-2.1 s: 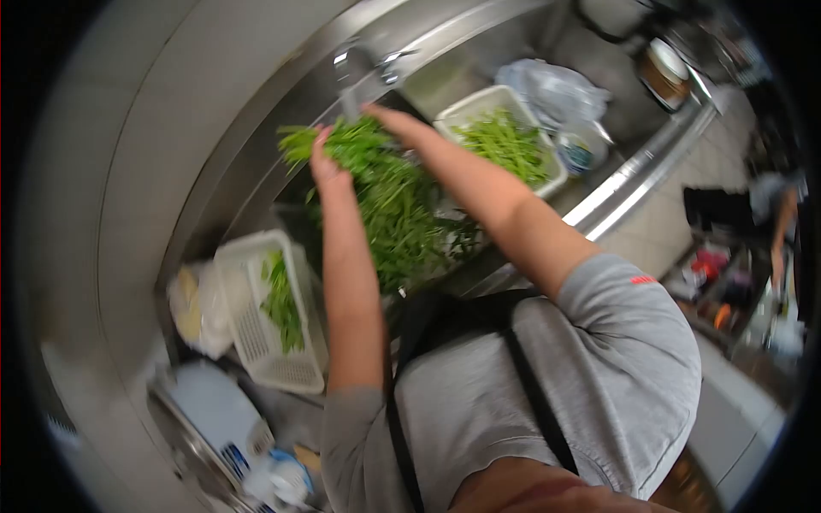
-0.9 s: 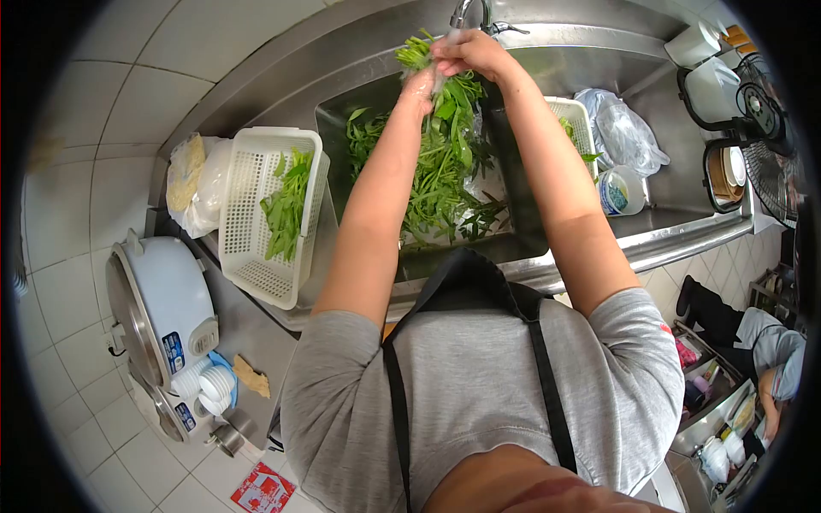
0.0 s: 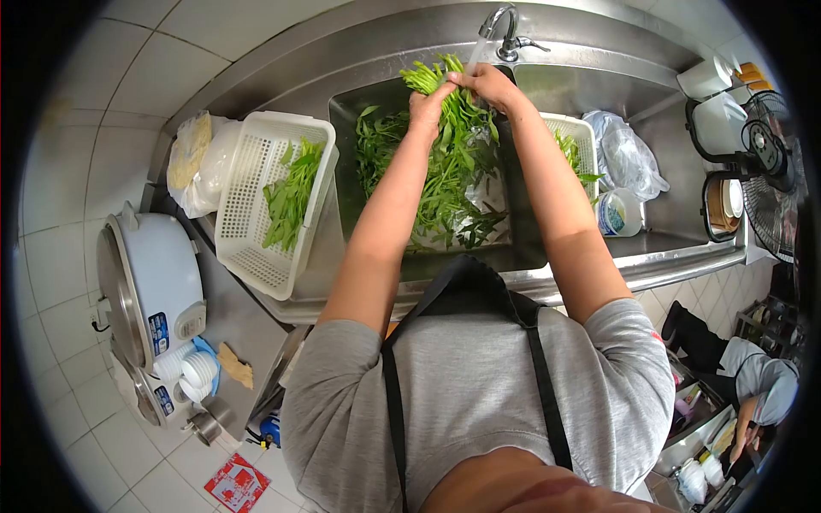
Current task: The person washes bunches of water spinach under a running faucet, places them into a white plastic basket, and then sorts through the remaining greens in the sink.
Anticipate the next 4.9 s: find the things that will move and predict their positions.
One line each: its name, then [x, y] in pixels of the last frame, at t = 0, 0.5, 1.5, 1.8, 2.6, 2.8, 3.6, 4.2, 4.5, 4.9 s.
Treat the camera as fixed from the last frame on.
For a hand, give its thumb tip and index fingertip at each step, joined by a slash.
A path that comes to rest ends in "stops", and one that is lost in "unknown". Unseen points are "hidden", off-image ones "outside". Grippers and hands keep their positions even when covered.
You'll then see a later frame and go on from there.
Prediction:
leafy bunch of water spinach: [452, 100] [449, 102] [431, 115] [459, 108] [457, 97] [445, 111] [473, 99] [475, 100] [487, 95] [483, 86]
left hand: [455, 81]/[446, 76] [456, 87]/[450, 82] [410, 100]/[409, 107] [452, 94]/[462, 87] [456, 82]/[449, 72] [395, 84]/[387, 77] [468, 78]/[465, 70] [484, 82]/[483, 72] [491, 83]/[481, 86] [452, 89]/[475, 104]
right hand: [449, 76]/[452, 81] [449, 78]/[446, 78] [455, 62]/[453, 61] [445, 85]/[449, 80] [450, 65]/[450, 63] [471, 58]/[471, 59] [470, 65]/[469, 65] [466, 66]/[466, 63] [493, 50]/[487, 52] [500, 38]/[497, 38]

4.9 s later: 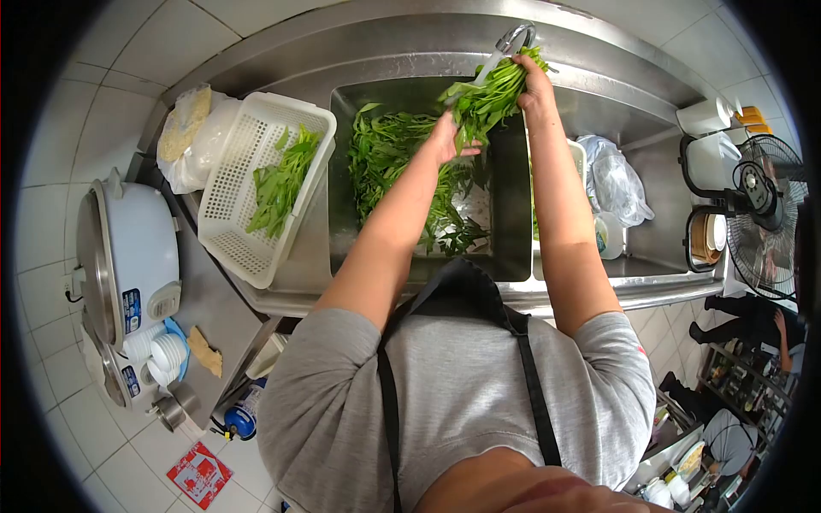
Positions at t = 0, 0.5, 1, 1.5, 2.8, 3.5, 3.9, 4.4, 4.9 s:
leafy bunch of water spinach: [490, 97] [463, 119] [481, 121] [449, 103] [282, 167] [216, 136] [252, 122] [244, 117] [251, 118]
small pile of water spinach leaves: [283, 182] [283, 182] [283, 182] [283, 182] [267, 186] hidden hidden hidden hidden
left hand: [459, 96]/[479, 114] [382, 128]/[381, 125] [497, 107]/[481, 83] [465, 69]/[458, 63] [311, 170]/[291, 156] [239, 140]/[252, 127] [273, 136]/[279, 133] [265, 145]/[280, 118] [273, 140]/[257, 148]
right hand: [514, 53]/[511, 53] [471, 85]/[466, 78] [461, 74]/[465, 73] [514, 73]/[511, 69] [478, 147]/[484, 148] [485, 146]/[489, 147] [489, 146]/[493, 148] [473, 153]/[478, 155] [435, 135]/[438, 135]

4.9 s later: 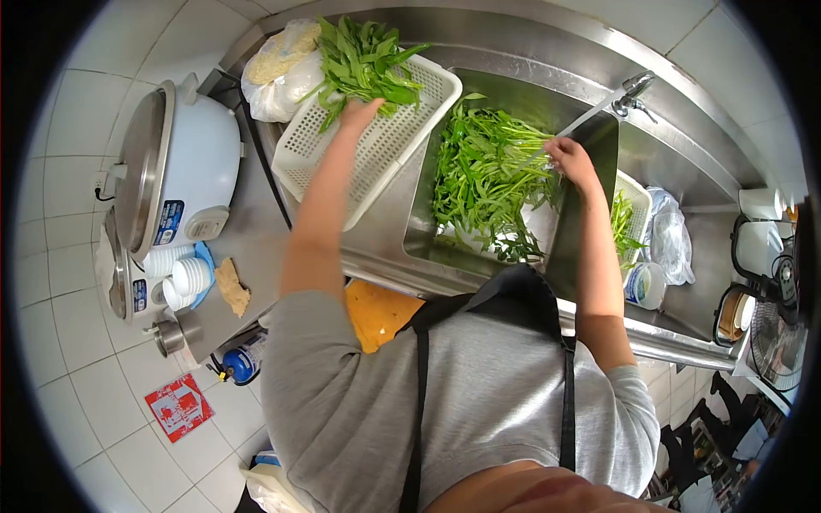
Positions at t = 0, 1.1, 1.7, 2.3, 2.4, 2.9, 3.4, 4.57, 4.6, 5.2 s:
leafy bunch of water spinach: [366, 67] [376, 61] [388, 62] [386, 61] [382, 65] [387, 69] [385, 68] [398, 72] stops
left hand: [384, 94]/[362, 98] [390, 89]/[371, 82] [394, 95]/[372, 85] [377, 89]/[369, 79] [379, 99]/[374, 88] [378, 119]/[367, 123] [383, 149]/[366, 153] [517, 193]/[511, 193] stops
right hand: [545, 144]/[545, 145] [445, 112]/[462, 93] [444, 111]/[465, 86] [382, 90]/[393, 84] [385, 99]/[396, 92] [421, 99]/[427, 103] [424, 91]/[431, 90] [654, 105]/[649, 100] [654, 105]/[649, 100] [673, 289]/[671, 282]

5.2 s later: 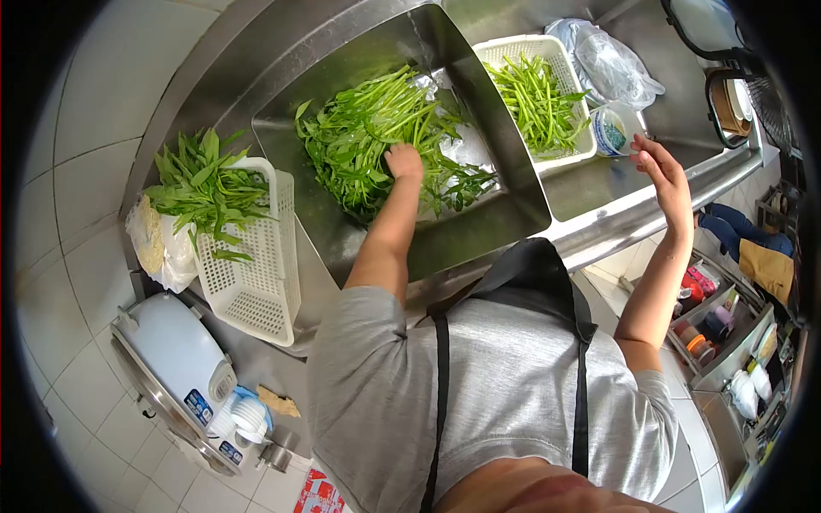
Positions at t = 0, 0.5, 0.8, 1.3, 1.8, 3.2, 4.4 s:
long-stemmed bunch of water spinach: hidden hidden [406, 132] [411, 138] [427, 144] [369, 138] [349, 152]
left hand: [412, 155]/[407, 152] [407, 154]/[400, 143] [401, 154]/[395, 144] [418, 159]/[403, 152] [427, 158]/[416, 136] [371, 104]/[361, 92] [292, 138]/[309, 140]
right hand: [642, 151]/[635, 138] [633, 176]/[632, 156] [644, 203]/[645, 182] [634, 228]/[637, 205] [650, 252]/[657, 231] [372, 169]/[370, 129] [383, 166]/[390, 152]

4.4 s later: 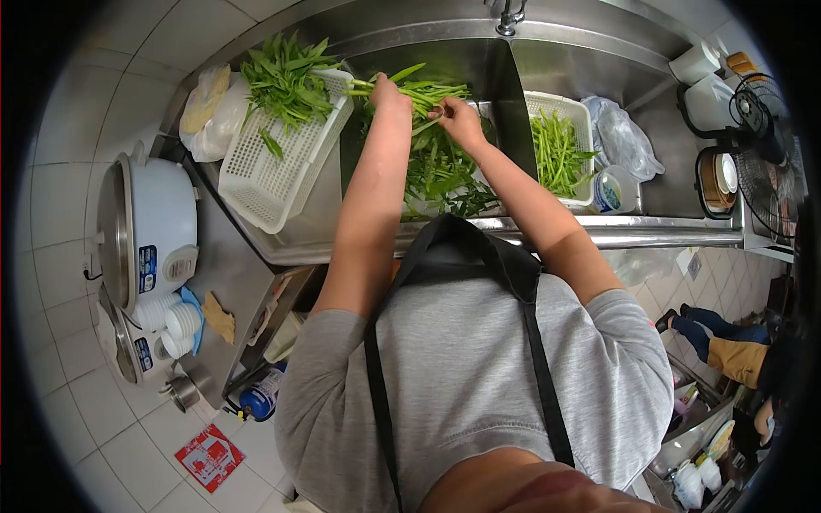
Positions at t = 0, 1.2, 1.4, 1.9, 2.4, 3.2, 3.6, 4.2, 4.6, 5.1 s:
long-stemmed bunch of water spinach: [413, 95] [413, 85] [412, 81] [407, 79] [408, 75] [405, 88] [374, 79] [398, 82] [409, 84] [410, 81]
handful of plucked spinach leaves: hidden [491, 143] [510, 126] [525, 106] [520, 125] [489, 131] [542, 94] [508, 100] [510, 100] [493, 113]
left hand: [380, 69]/[386, 82] [357, 79]/[372, 75] [358, 68]/[372, 66] [370, 56]/[379, 57] [380, 38]/[386, 36] [363, 58]/[372, 59] [324, 55]/[334, 53] [337, 61]/[360, 62] [344, 72]/[369, 75] [348, 63]/[364, 65]
right hand: [430, 115]/[439, 109] [497, 93]/[494, 94] [490, 74]/[491, 73] [445, 102]/[450, 94] [459, 123]/[455, 120] [504, 73]/[502, 77] [569, 53]/[560, 56] [460, 79]/[457, 70] [468, 71]/[468, 62] [483, 66]/[483, 64]

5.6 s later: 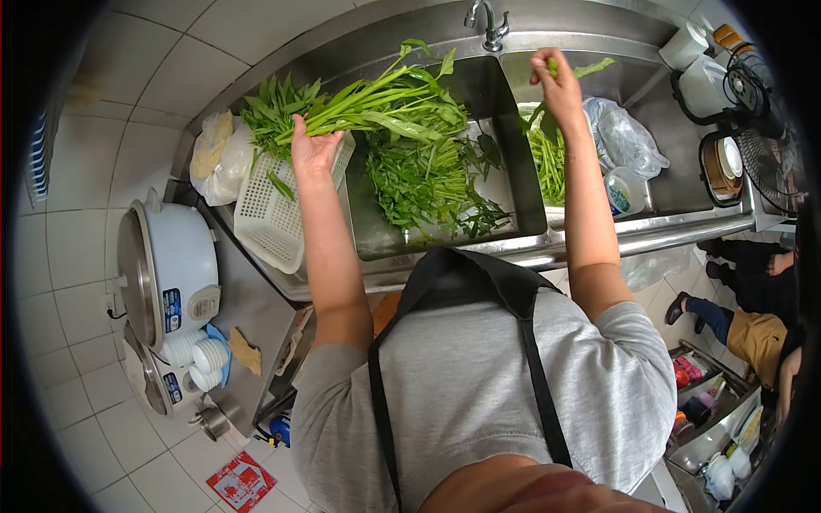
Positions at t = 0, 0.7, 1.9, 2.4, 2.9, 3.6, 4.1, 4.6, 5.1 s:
long-stemmed bunch of water spinach: [369, 103] [386, 113] [354, 98] [365, 96] [378, 96] [385, 96] [385, 117] [397, 118] [376, 117]
handful of plucked spinach leaves: [554, 97] [488, 112] [512, 62] [477, 109] [474, 109] [474, 127] [483, 139] [476, 157] [496, 127]
left hand: [293, 114]/[315, 102] [331, 102]/[347, 102] [304, 98]/[318, 94] [319, 88]/[336, 84] [322, 87]/[335, 77] [339, 80]/[350, 78] [349, 86]/[356, 95] [376, 76]/[378, 85] [340, 97]/[344, 97]
right hand: [536, 57]/[537, 56] [431, 114]/[427, 107] [512, 35]/[512, 32] [419, 91]/[419, 86] [473, 63]/[468, 65] [417, 122]/[410, 112] [421, 122]/[418, 111] [425, 125]/[426, 122] [506, 69]/[499, 69]

